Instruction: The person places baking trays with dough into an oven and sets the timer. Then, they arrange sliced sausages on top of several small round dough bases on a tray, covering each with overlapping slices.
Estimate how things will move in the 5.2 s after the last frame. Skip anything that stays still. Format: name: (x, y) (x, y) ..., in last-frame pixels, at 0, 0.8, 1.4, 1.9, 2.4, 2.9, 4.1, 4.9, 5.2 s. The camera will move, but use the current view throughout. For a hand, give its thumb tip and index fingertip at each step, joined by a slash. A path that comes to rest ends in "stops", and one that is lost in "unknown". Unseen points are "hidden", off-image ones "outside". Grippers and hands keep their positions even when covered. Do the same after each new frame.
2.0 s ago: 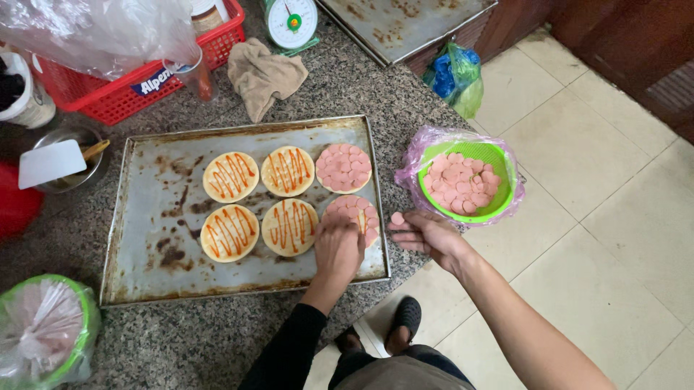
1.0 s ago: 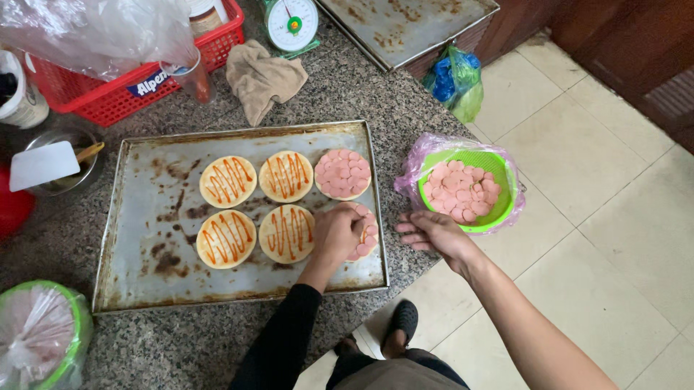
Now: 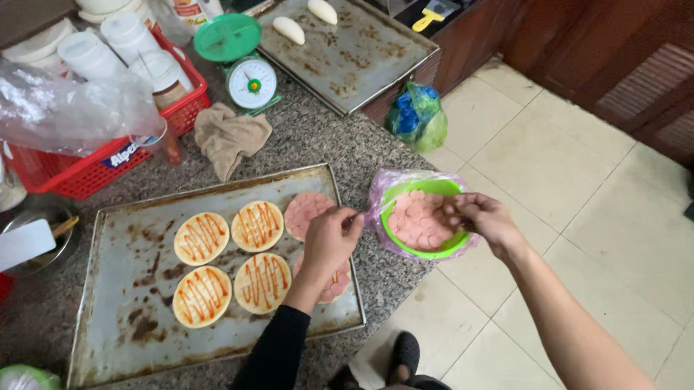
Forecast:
a few pink sausage slices: hidden hidden (431, 175) (368, 218) (369, 231) (377, 247) hidden hidden hidden
left hand: (362, 218)/(356, 220) (393, 210)/(388, 207) (420, 189)/(414, 178) (366, 222)/(361, 220) (308, 262)/(303, 262) (330, 269)/(326, 272) (330, 276)/(326, 274) (370, 239)/(363, 240) (409, 222)/(402, 216)
right hand: (461, 203)/(454, 203) (422, 217)/(415, 215) (445, 170)/(429, 174) (379, 207)/(368, 220) (371, 232)/(366, 231) (383, 247)/(377, 247) (370, 251)/(361, 254) (455, 221)/(448, 224) (441, 211)/(438, 202)

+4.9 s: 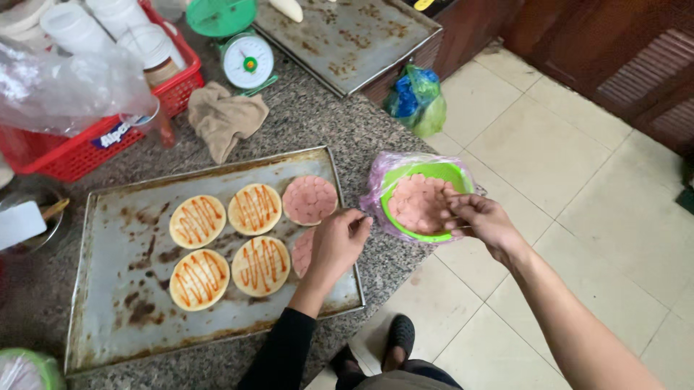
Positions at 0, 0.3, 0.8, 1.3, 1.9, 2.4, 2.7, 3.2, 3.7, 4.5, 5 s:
handful of pink sausage slices: hidden hidden hidden (422, 181) (416, 173) (315, 202) (302, 207) (298, 191) (296, 196) (257, 197) (291, 197)
left hand: (371, 221)/(363, 223) (410, 204)/(403, 198) (397, 199)/(390, 195) (393, 205)/(388, 200) (380, 197)/(375, 192) (309, 193)/(306, 188) (259, 193)/(256, 195) (242, 181)/(239, 188) (246, 184)/(242, 189) (240, 186)/(237, 188) (240, 190)/(239, 191)
right hand: (455, 204)/(448, 207) (442, 194)/(438, 185) (399, 194)/(413, 176) (420, 181)/(420, 183) (421, 170)/(416, 167) (322, 200)/(318, 199) (299, 203)/(294, 201) (296, 184)/(292, 185) (290, 195)/(292, 189) (269, 197)/(265, 194) (286, 188)/(283, 188)

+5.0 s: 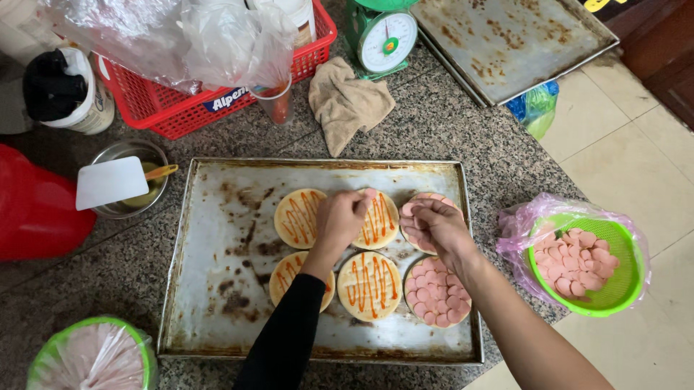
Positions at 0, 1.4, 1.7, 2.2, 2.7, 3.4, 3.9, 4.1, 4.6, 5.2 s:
handful of pink sausage slices: (418, 219) (405, 219) (421, 223) (421, 228) (399, 234) (413, 235) (405, 228) (396, 233) (396, 238) (413, 230)
left hand: (367, 199)/(363, 200) (378, 210)/(372, 212) (371, 213)/(360, 219) (370, 213)/(362, 219) (391, 222)/(381, 217) (370, 230)/(363, 233) (376, 227)/(366, 230) (389, 231)/(389, 223) (390, 235)/(383, 234) (374, 243)/(365, 249)
right hand: (415, 207)/(409, 206) (409, 209)/(399, 205) (422, 213)/(414, 209) (421, 218)/(415, 215) (407, 217)/(393, 219) (416, 231)/(407, 224) (416, 228)/(406, 222) (407, 234)/(396, 226) (408, 235)/(399, 230) (414, 230)/(411, 226)

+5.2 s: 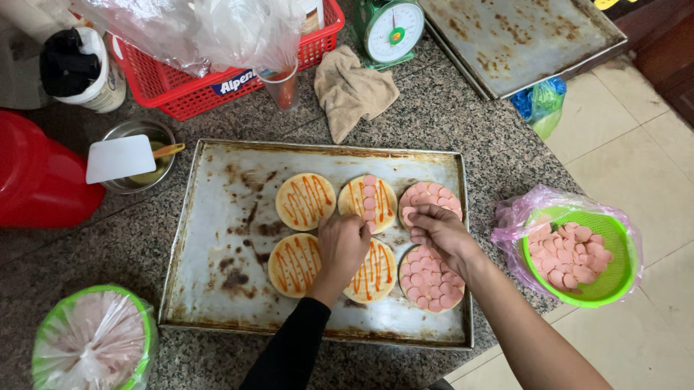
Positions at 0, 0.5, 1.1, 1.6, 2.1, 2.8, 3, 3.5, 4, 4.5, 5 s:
handful of pink sausage slices: (410, 216) (408, 214) (390, 205) (418, 197) (410, 195) (367, 188) hidden hidden hidden hidden hidden
left hand: (371, 225)/(362, 231) (368, 222)/(359, 229) (377, 206)/(372, 202) (357, 179)/(351, 184) (353, 178)/(346, 183) (367, 185)/(361, 185) (332, 176)/(329, 180) (342, 184)/(337, 189) (346, 184)/(337, 187) (351, 106)/(356, 91) (348, 115)/(343, 108)
right hand: (412, 216)/(408, 212) (413, 217)/(410, 209) (401, 197)/(394, 201) (413, 188)/(411, 184) (409, 186)/(403, 187) (383, 192)/(370, 188) (396, 191)/(383, 189) (402, 189)/(390, 190) (403, 191)/(391, 193) (421, 153)/(406, 152) (433, 158)/(418, 157)

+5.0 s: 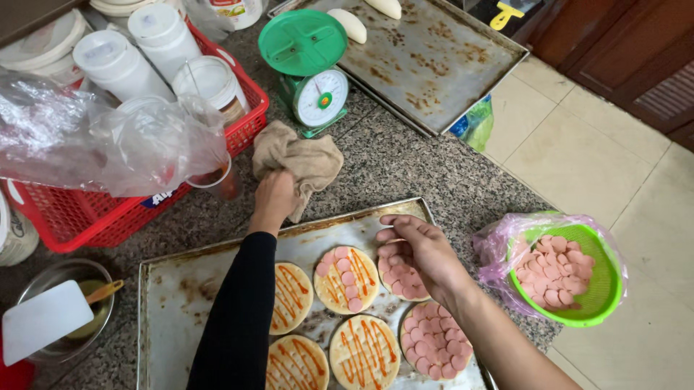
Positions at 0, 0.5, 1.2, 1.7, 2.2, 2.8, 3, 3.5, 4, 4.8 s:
small stack of pink sausage slices: hidden hidden hidden hidden hidden hidden (557, 245) (576, 239) (535, 274) (396, 287)
left hand: (299, 187)/(291, 181) (290, 202)/(270, 186) (559, 293)/(548, 270) (541, 300)/(531, 280) (550, 307)/(535, 289) (553, 313)/(537, 295) (551, 312)/(533, 293) (558, 304)/(545, 288) (547, 289)/(550, 270) (321, 300)/(314, 308)
right hand: (401, 222)/(384, 224) (486, 231)/(466, 227) (595, 271)/(576, 251) (554, 303)/(525, 268) (560, 265)/(547, 255) (550, 271)/(538, 251) (553, 248)/(547, 245) (573, 241)/(563, 241) (537, 264)/(513, 264) (400, 290)/(391, 284)

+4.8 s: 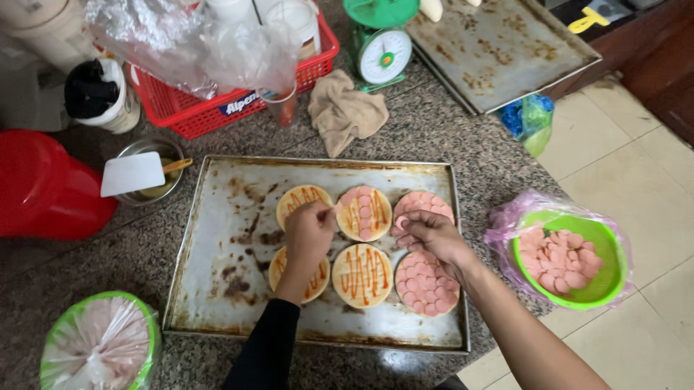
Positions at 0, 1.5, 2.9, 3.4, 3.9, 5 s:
small stack of pink sausage slices: (402, 222) (383, 219) hidden hidden hidden hidden
left hand: (337, 207)/(330, 213) (337, 201)/(326, 208) (342, 215)/(332, 218) (330, 208)/(325, 212) (462, 227)/(459, 219) (545, 253)/(538, 240)
right hand: (405, 223)/(399, 220) (390, 217)/(384, 217) (391, 214)/(382, 216) (405, 211)/(395, 211) (577, 241)/(568, 238) (587, 231)/(571, 229)

